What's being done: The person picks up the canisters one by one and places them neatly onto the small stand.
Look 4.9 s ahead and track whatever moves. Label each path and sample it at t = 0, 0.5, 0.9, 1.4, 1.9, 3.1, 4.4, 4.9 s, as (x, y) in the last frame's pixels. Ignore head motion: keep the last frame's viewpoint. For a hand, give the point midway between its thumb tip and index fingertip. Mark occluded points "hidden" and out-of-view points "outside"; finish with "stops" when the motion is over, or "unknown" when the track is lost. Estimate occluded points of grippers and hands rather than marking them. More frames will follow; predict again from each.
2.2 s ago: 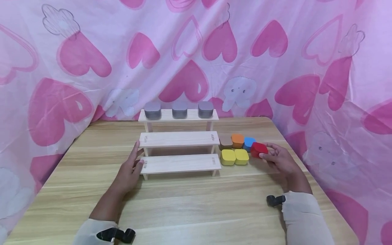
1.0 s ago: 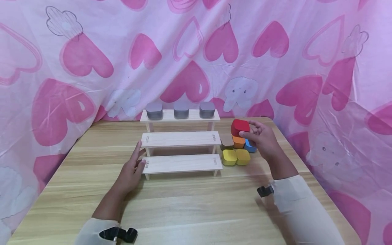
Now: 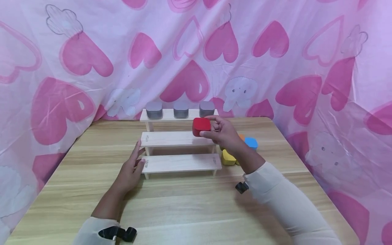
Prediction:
red canister: (202, 127) (177, 130) (163, 133) (156, 133) stops
right hand: (202, 125) (177, 129) (163, 133) (156, 133) (154, 134) (154, 134) (172, 137) (195, 144)

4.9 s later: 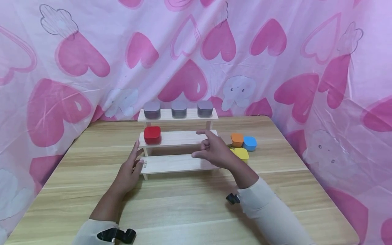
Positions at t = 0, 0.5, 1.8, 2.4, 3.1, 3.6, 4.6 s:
right hand: (194, 144) (213, 149) (242, 150) (243, 153) (243, 154) (242, 156) (246, 153)

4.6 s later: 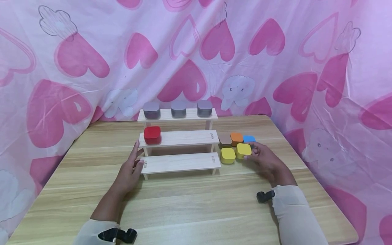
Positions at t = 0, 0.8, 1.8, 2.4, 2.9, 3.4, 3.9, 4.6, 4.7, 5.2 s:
yellow canister: (244, 151) (239, 141) (220, 133) (199, 133) (187, 132) (180, 133) stops
right hand: (246, 152) (242, 142) (222, 131) (201, 130) (187, 132) (179, 132) stops

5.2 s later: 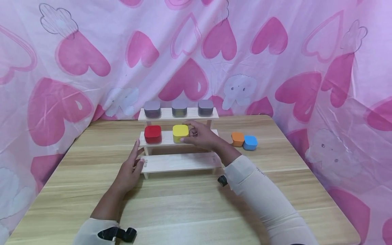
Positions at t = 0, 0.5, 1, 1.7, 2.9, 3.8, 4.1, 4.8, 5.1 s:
right hand: (181, 133) (185, 132) (197, 136) (218, 143) (232, 151) (231, 157) stops

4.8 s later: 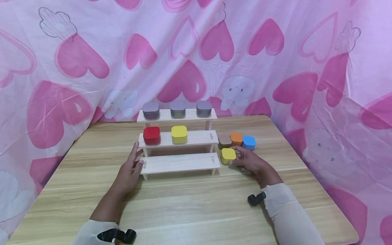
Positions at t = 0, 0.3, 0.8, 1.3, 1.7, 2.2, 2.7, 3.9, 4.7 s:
yellow canister: (228, 156) (229, 154) (232, 145) (233, 139) (227, 135) (215, 133) (208, 134) stops
right hand: (229, 158) (230, 156) (234, 146) (235, 140) (229, 136) (217, 135) (208, 134) stops

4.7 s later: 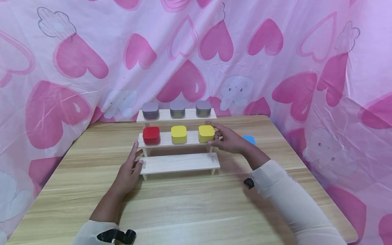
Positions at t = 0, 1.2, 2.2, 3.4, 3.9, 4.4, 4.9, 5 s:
right hand: (208, 133) (241, 130) (262, 129) (252, 142) (251, 142) (253, 141) (257, 138) (258, 137)

